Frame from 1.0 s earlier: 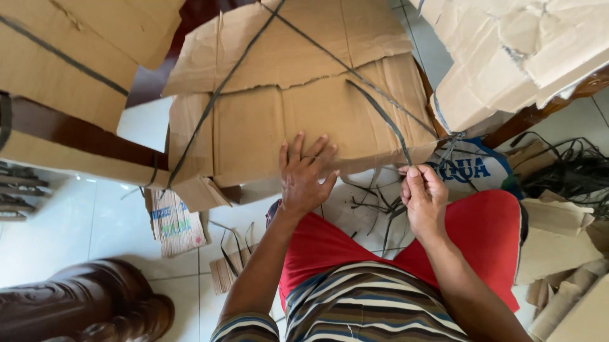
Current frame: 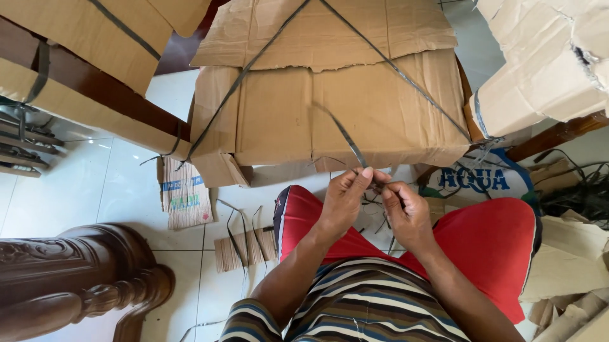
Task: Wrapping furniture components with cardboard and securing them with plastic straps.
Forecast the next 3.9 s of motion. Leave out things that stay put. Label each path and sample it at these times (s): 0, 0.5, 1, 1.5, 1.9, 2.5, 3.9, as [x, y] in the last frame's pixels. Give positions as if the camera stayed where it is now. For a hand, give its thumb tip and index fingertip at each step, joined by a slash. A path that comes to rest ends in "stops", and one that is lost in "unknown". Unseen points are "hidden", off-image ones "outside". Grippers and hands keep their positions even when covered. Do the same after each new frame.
black plastic strap: [356, 152] [323, 134] [323, 124] [310, 102] stops
left hand: [371, 168]/[385, 174] [310, 112]/[324, 125] [313, 102]/[316, 114] [310, 101]/[311, 119] [313, 104]/[312, 121] [312, 101]/[312, 117] [309, 102]/[314, 114]
right hand: [384, 188]/[377, 199] [377, 198]/[367, 204] [381, 199]/[371, 203] [385, 116]/[376, 122] [363, 124]/[364, 128] [364, 119]/[365, 124] [365, 118]/[368, 124]

